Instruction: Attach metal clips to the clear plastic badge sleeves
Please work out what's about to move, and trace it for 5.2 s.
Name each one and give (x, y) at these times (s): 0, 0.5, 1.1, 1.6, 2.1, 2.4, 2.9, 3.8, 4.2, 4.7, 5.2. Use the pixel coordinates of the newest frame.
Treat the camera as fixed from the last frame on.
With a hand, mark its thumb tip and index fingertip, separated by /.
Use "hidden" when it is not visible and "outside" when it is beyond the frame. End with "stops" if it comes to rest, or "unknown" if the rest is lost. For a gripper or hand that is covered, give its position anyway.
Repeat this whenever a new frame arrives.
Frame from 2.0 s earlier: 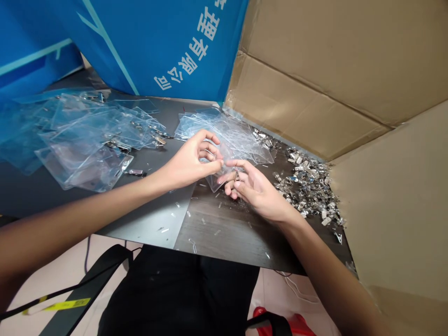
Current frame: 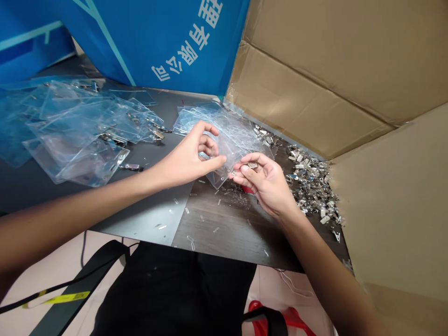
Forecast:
clear plastic badge sleeve: (220, 165) (219, 165) (222, 167) (223, 170) (221, 171) (221, 172) (219, 168) (218, 170) (217, 166) (147, 123) (87, 88)
metal badge clip: (251, 166) (238, 175) (240, 171) (235, 175) (237, 178) (239, 176) (236, 171) (235, 172) (232, 173) hidden hidden
left hand: (226, 165)/(218, 138) (232, 164)/(219, 140) (233, 170)/(223, 139) (233, 173)/(225, 143) (232, 175)/(227, 150) (232, 175)/(229, 159) (231, 171)/(228, 160) (231, 172)/(226, 175) (228, 166)/(224, 170) unknown
right hand: (238, 165)/(241, 163) (229, 179)/(237, 170) (234, 170)/(233, 177) (230, 178)/(226, 185) (219, 187)/(220, 160) (230, 183)/(223, 164) (232, 178)/(221, 167) (229, 173)/(231, 177) (226, 177)/(231, 186) (283, 156)/(276, 152) (290, 167)/(286, 165)

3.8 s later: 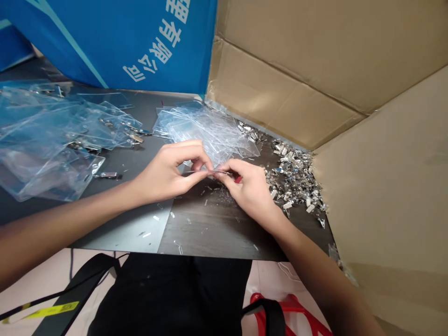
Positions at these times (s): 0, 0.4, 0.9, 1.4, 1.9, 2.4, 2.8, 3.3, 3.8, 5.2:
clear plastic badge sleeve: (200, 172) (199, 167) (121, 129) (49, 94) hidden hidden hidden hidden hidden hidden
clear plastic badge sleeve: hidden hidden hidden hidden hidden hidden (203, 149) (203, 153) (199, 173) (194, 172)
metal badge clip: hidden hidden hidden (274, 160) (279, 147) (276, 144) (247, 152) (233, 160) (227, 175) (221, 185)
right hand: (214, 173)/(215, 177) (210, 178)/(216, 186) (267, 152)/(261, 148) (276, 161)/(272, 160) (282, 147)/(275, 146) (278, 146)/(272, 140) (239, 150)/(243, 152) (229, 156)/(226, 154) (209, 173)/(208, 180) (194, 184)/(198, 180)

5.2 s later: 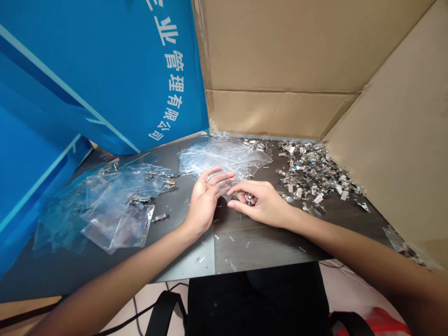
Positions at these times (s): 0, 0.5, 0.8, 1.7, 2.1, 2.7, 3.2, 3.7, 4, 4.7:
clear plastic badge sleeve: (224, 193) (225, 198) (224, 193) (226, 191) (226, 192) (223, 188) (224, 188) (226, 188) (228, 186) (140, 144)
metal badge clip: (249, 198) (241, 189) (243, 186) (250, 187) (242, 188) (239, 189) (242, 186) (248, 186) (250, 186) hidden
left hand: (228, 184)/(221, 169) (239, 186)/(229, 173) (234, 184)/(226, 173) (234, 184)/(221, 175) (234, 186)/(220, 175) (231, 186)/(217, 173) (227, 186)/(215, 173) (228, 186)/(216, 172) (232, 186)/(220, 170) (157, 141)/(134, 133)
right hand: (228, 203)/(228, 199) (231, 202)/(228, 193) (232, 193)/(230, 190) (235, 192)/(235, 193) (234, 194)/(235, 190) (231, 204)/(229, 186) (237, 193)/(238, 187) (235, 192)/(246, 187) (235, 193)/(250, 191) (279, 167)/(279, 163)

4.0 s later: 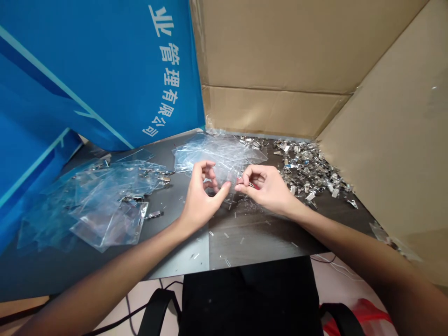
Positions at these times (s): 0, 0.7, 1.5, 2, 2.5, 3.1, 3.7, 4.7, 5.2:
clear plastic badge sleeve: (223, 183) (133, 140) hidden hidden hidden hidden hidden hidden hidden
clear plastic badge sleeve: hidden hidden hidden hidden (223, 172) (223, 169) (227, 182) (224, 182) (225, 187)
metal badge clip: hidden hidden hidden (268, 146) (262, 150) (255, 162) (247, 187) (242, 185) (237, 182)
left hand: (228, 183)/(215, 167) (151, 136)/(127, 128) (210, 175)/(216, 171) (217, 177)/(217, 180) (214, 175)/(215, 182) (212, 162)/(212, 164) (225, 179)/(233, 162) (232, 174)/(223, 172) (236, 175)/(221, 174)
right hand: (230, 190)/(245, 188) (274, 165)/(274, 161) (282, 156)/(273, 147) (271, 150)/(262, 144) (264, 155)/(255, 151) (246, 162)/(246, 164) (232, 188)/(234, 193) (233, 177)/(235, 176) (232, 181)/(231, 179)

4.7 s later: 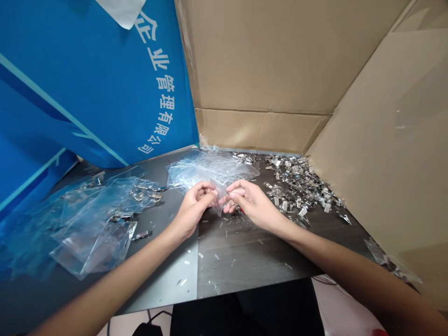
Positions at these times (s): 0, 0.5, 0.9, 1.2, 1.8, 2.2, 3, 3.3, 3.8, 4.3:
clear plastic badge sleeve: (215, 200) (215, 205) (215, 207) (214, 209) (219, 219) (216, 221) (211, 214) (211, 211) (205, 195) (151, 164)
metal badge clip: (233, 203) (227, 200) (227, 203) (225, 206) (227, 213) (224, 214) (224, 208) (223, 206) (219, 190) (168, 157)
left hand: (223, 192)/(215, 190) (226, 193)/(212, 191) (227, 195)/(210, 193) (228, 194)/(211, 190) (229, 215)/(210, 209) (224, 212)/(208, 209) (225, 212)/(222, 204) (225, 211)/(218, 203) (218, 197)/(210, 196) (171, 165)/(161, 160)
right hand: (223, 195)/(226, 194) (221, 199)/(222, 196) (219, 206)/(224, 201) (221, 209)/(221, 201) (220, 215)/(225, 207) (222, 214)/(225, 210) (220, 221)/(223, 204) (219, 222)/(221, 205) (230, 197)/(224, 185) (276, 175)/(278, 171)

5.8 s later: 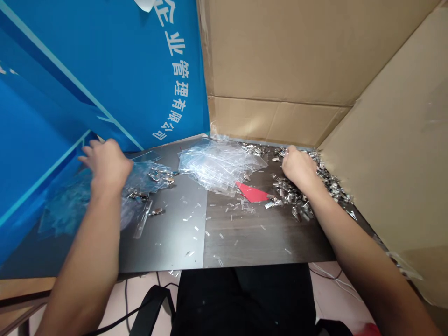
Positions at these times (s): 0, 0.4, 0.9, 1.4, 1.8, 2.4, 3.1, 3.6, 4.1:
clear plastic badge sleeve: hidden hidden hidden (216, 173) (227, 181) (229, 185) (230, 198) (222, 192) (221, 191)
metal badge clip: hidden hidden hidden (271, 148) (242, 175) (245, 179) (243, 179) (242, 179) (245, 177)
left hand: (143, 157)/(129, 151) (202, 176)/(216, 169) (207, 176)/(213, 177) (206, 164)/(208, 167) (225, 180)/(224, 173) (224, 181)/(227, 183) (238, 196)/(228, 189) (226, 191)/(222, 177) (228, 186)/(221, 173)
right hand: (288, 158)/(287, 155) (291, 151)/(295, 150) (290, 146)/(293, 142) (268, 149)/(266, 152) (236, 177)/(238, 183) (239, 178)/(237, 184) (238, 187)/(235, 198) (239, 173)/(235, 185) (242, 166)/(240, 178)

